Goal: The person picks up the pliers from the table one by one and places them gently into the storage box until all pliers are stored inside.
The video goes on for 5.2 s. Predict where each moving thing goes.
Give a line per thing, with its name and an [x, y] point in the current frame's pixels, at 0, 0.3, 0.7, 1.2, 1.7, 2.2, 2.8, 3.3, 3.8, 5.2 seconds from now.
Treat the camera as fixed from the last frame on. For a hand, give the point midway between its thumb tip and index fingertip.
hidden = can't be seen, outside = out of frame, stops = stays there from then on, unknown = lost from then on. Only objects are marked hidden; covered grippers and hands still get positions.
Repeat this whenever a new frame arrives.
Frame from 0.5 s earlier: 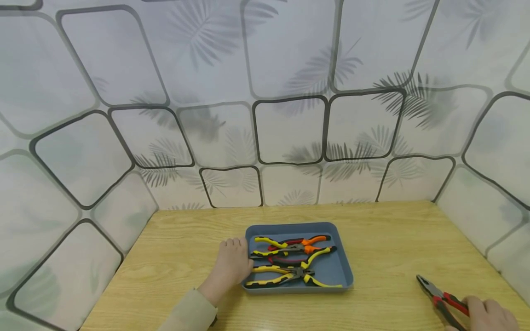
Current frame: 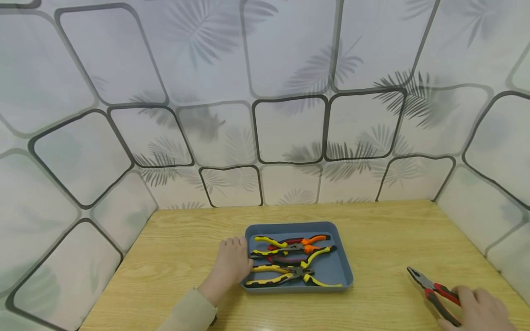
red and black combination pliers: hidden hidden [421, 278] [411, 270] [403, 265] [396, 261] [389, 257] [383, 253] [375, 252] [353, 248]

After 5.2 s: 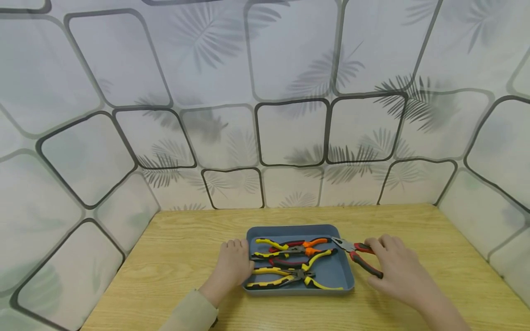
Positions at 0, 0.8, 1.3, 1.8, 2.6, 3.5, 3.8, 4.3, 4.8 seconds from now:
red and black combination pliers: [354, 251] [343, 250] [337, 250] [334, 251] [323, 250] [313, 252] [310, 252] [304, 253] [300, 252]
right hand: [366, 259] [353, 257] [349, 259] [345, 259] [334, 255] [325, 256] [322, 257] [316, 257] [311, 255]

